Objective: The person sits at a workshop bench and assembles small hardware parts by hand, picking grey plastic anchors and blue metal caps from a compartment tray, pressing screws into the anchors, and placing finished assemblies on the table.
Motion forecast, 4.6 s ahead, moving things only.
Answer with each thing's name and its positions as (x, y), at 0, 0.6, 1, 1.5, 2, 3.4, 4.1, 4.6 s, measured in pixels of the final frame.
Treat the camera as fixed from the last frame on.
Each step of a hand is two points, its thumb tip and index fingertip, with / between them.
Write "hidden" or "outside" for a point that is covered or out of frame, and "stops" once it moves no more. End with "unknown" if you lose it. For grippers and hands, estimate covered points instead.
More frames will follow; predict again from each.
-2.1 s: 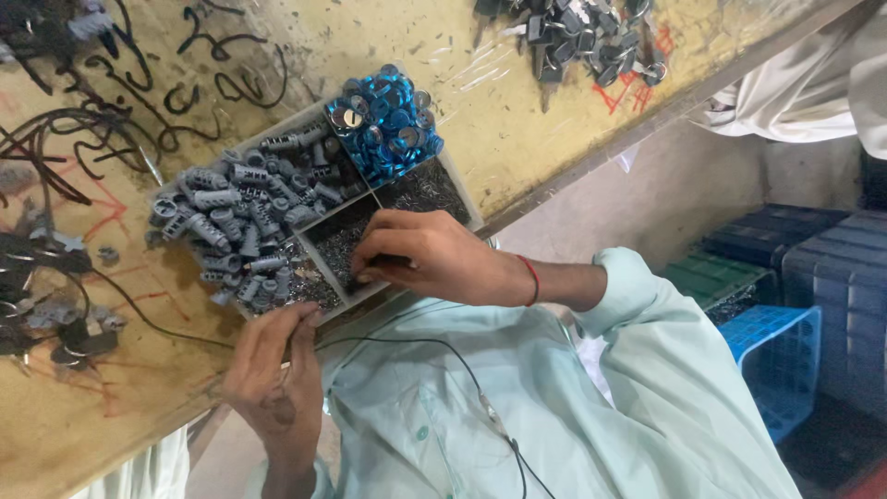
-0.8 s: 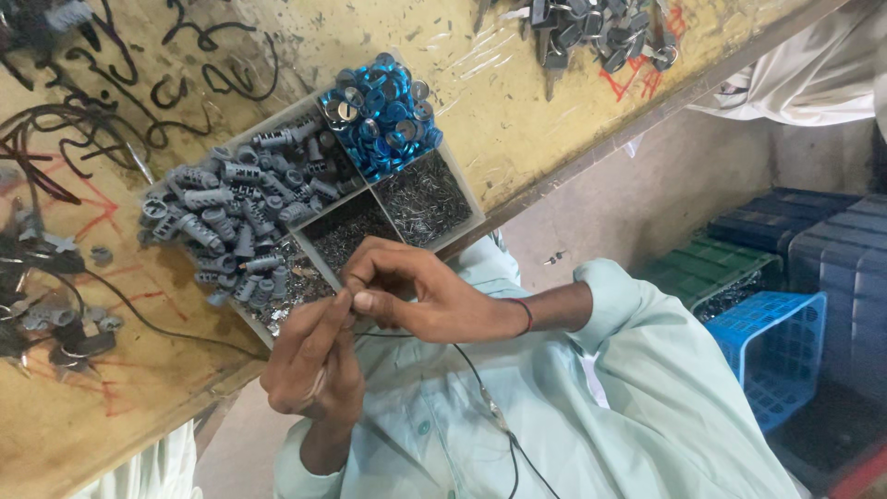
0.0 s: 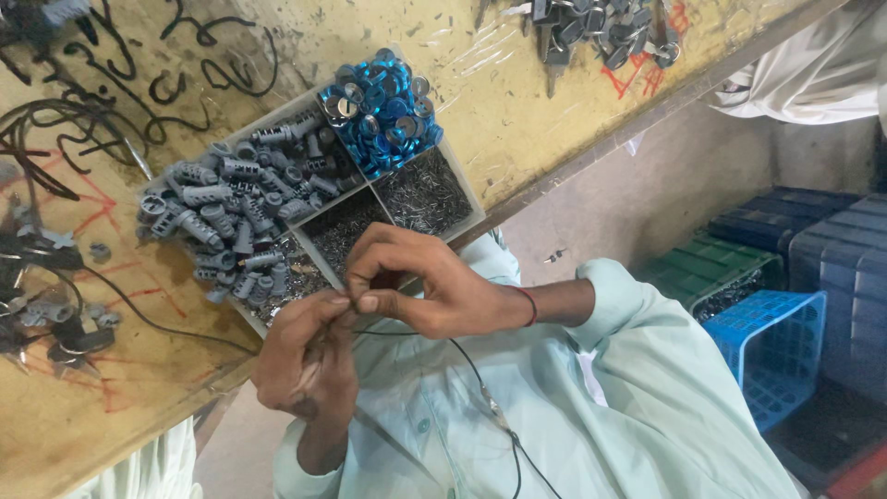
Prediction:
tiny silver metal shutter: (351, 301) (345, 302) (371, 311) (382, 296) (368, 308) (364, 319) (354, 342) hidden
left hand: (349, 301)/(335, 301) (345, 312)/(328, 296) (359, 309)/(357, 301) (372, 298)/(372, 290) (364, 312)/(361, 301) (362, 322)/(350, 314) (361, 343)/(359, 333) (355, 346)/(355, 338)
right hand: (366, 306)/(362, 295) (361, 317)/(350, 288) (414, 250)/(417, 230) (417, 238)/(419, 224) (390, 314)/(388, 299) (381, 323)/(378, 308) (403, 339)/(366, 338) (392, 342)/(361, 330)

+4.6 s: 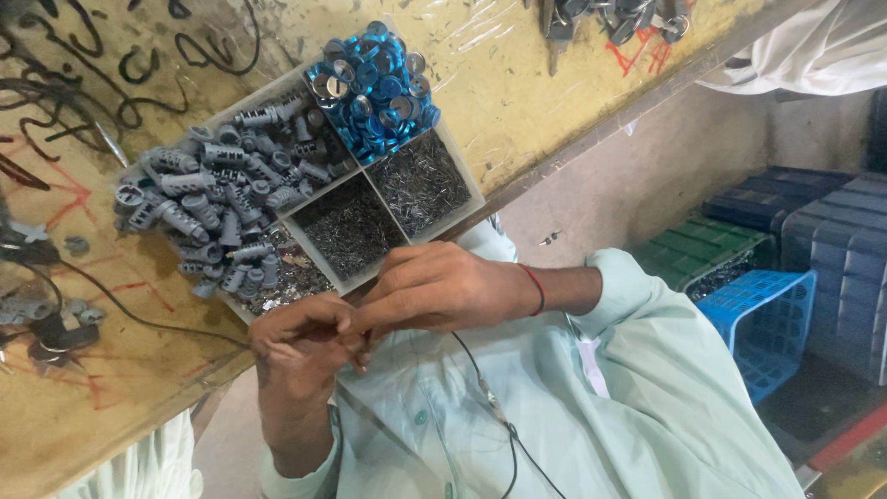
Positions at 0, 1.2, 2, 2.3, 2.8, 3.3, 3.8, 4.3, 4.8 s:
grey lock cylinder: hidden hidden hidden hidden hidden (411, 269) (395, 255) (403, 259) (410, 263)
blue metal cap: hidden hidden hidden hidden hidden hidden hidden (433, 107) (446, 256)
tiny silver metal shutter: hidden hidden hidden (400, 292) (403, 281) (406, 270) hidden hidden hidden
left hand: (352, 339)/(352, 330) (358, 333)/(360, 323) (399, 327)/(402, 322) (398, 302)/(397, 288) (397, 289)/(398, 280) (401, 281)/(403, 272) (406, 286)/(385, 257) (417, 290)/(408, 277) (412, 287)/(404, 286)
right hand: (390, 334)/(358, 323) (383, 341)/(362, 336) (411, 330)/(391, 299) (372, 205)/(357, 192) (415, 246)/(389, 234) (422, 254)/(395, 252) (404, 264)/(380, 247) (428, 116)/(422, 103) (461, 259)/(439, 245)

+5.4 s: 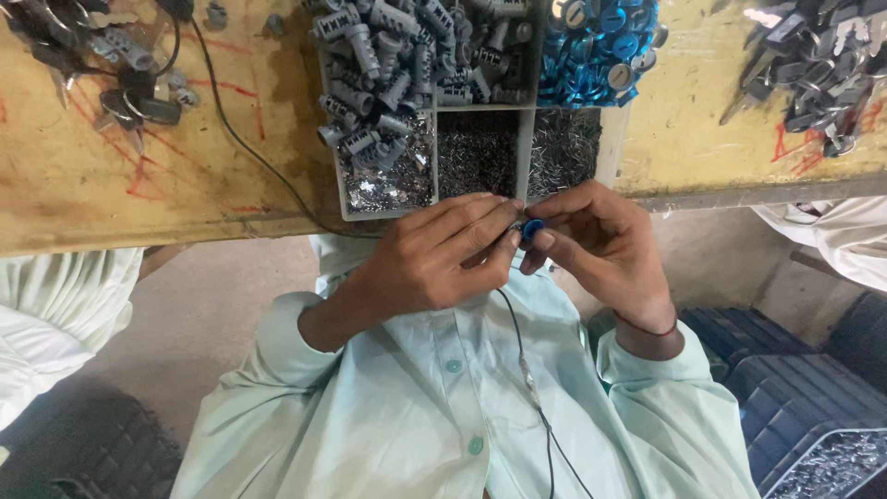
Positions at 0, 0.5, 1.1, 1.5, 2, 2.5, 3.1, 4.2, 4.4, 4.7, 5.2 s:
blue metal cap: (532, 230) (515, 222) (491, 211) (503, 220) hidden hidden hidden (510, 219) (500, 233) hidden hidden
pair of black-headed keys on a ring: hidden hidden hidden (616, 210) (543, 236) (477, 259) (505, 259) hidden hidden (510, 241) hidden
left hand: (505, 239)/(496, 242) (508, 261)/(517, 227) (478, 218)/(490, 195) (491, 224)/(509, 199) (472, 258)/(485, 247) (483, 255)/(500, 231) (460, 264)/(501, 234) (484, 215)/(497, 197) (480, 235)/(488, 220) (448, 242)/(462, 232) (440, 231)/(443, 212)
right hand: (542, 240)/(543, 220) (512, 251)/(522, 231) outside (611, 198)/(601, 195) (506, 277)/(509, 208) (503, 273)/(487, 226) (502, 271)/(479, 270) (520, 224)/(535, 183) (509, 250)/(513, 190) (512, 256)/(477, 261) (481, 250)/(465, 205)

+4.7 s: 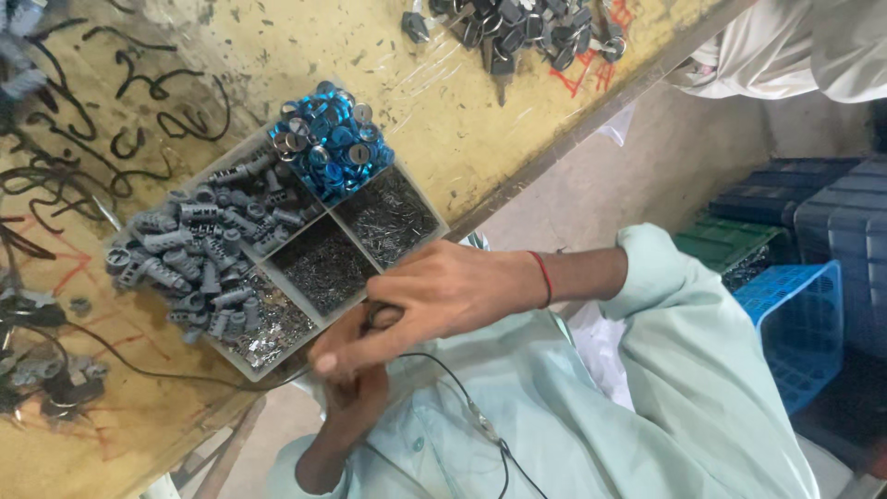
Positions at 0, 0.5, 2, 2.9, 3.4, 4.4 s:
pair of black-headed keys on a ring: (380, 316) hidden (457, 155) stops
tiny silver metal shutter: hidden hidden hidden (359, 291) (375, 272) (359, 294)
left hand: (374, 330)/(382, 314) (359, 327)/(350, 312) (289, 339)/(279, 333) (354, 299)/(344, 287) (359, 288)/(361, 266) (356, 299)/(351, 292)
right hand: (394, 324)/(336, 363) (377, 331)/(309, 323) (343, 285)/(338, 278) (371, 274)/(368, 263) (394, 274)/(393, 270) (420, 220)/(415, 208)

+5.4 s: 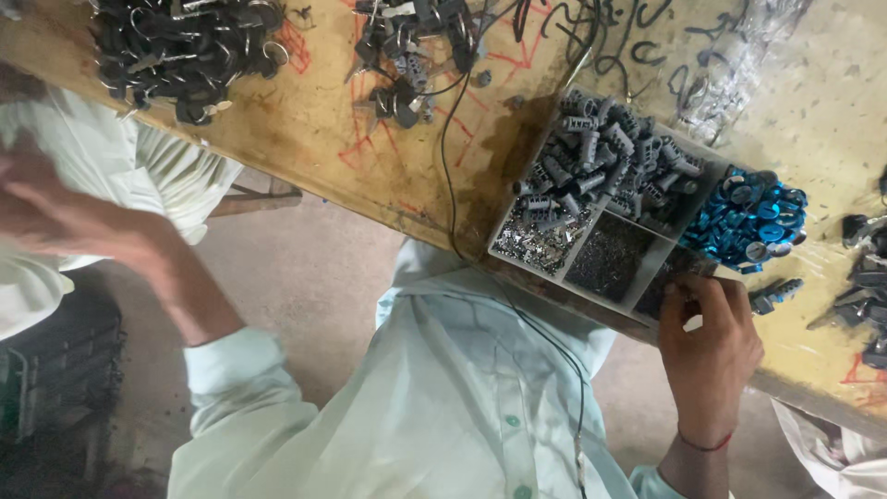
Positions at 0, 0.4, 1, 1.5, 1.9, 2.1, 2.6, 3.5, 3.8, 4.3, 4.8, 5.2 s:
grey lock cylinder: hidden hidden hidden hidden hidden hidden hidden hidden (549, 224) (544, 320) (557, 321) (568, 321)
tiny silver metal shutter: hidden hidden (627, 319) (625, 334) (627, 334) (629, 336) (580, 352) (536, 353) (522, 353) (514, 307) (516, 307) (520, 309)
left hand: (44, 133)/(0, 125) outside (618, 320)/(624, 312) (613, 331)/(620, 320) (613, 335)/(621, 326) (615, 336)/(623, 327) (575, 353)/(581, 344) (544, 366)/(542, 359) (518, 352)/(520, 341) (510, 309)/(505, 306) (510, 311)/(507, 305) (518, 309)/(512, 307)
right hand: (676, 290)/(678, 293) (668, 292)/(681, 293) (631, 330)/(642, 326) (628, 335)/(637, 339) (633, 341)/(639, 341) (636, 343)/(639, 339) (585, 358)/(597, 350) (545, 212)/(564, 200) (550, 253)/(571, 231) (554, 331)/(556, 303) (568, 349)/(571, 318) (571, 356)/(574, 320)

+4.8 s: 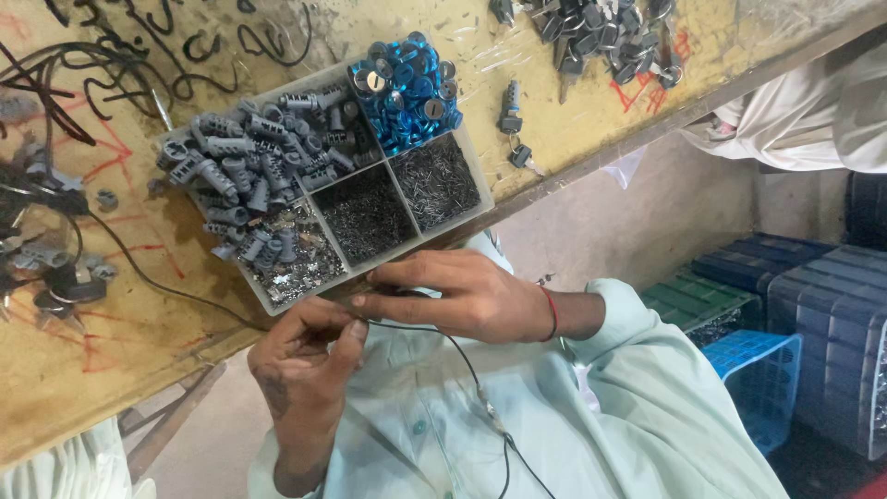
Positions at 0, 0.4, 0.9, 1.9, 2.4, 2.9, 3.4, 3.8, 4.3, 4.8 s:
grey lock cylinder: (385, 301) (394, 292) (405, 280) (435, 237) (430, 264) (427, 275) (424, 271) (422, 267) (419, 264) hidden
blue metal cap: hidden hidden hidden hidden hidden hidden hidden (458, 114) (436, 260) hidden
tiny silver metal shutter: (359, 317) (365, 315) hidden hidden (412, 271) (418, 279) hidden hidden hidden hidden
left hand: (358, 325)/(352, 324) (360, 318)/(357, 320) (399, 297)/(394, 296) (414, 262)/(413, 253) (414, 280)/(411, 285) (420, 289)/(409, 291) (419, 286)/(405, 271) (431, 275)/(424, 264) (418, 286)/(416, 280) (409, 293)/(403, 266)
right hand: (406, 316)/(367, 302) (412, 320)/(373, 300) (429, 279)/(399, 269) (438, 224)/(422, 224) (439, 251)/(420, 247) (444, 259)/(429, 260) (454, 213)/(442, 194) (454, 122)/(459, 109) (449, 262)/(438, 251) (397, 293)/(405, 269)

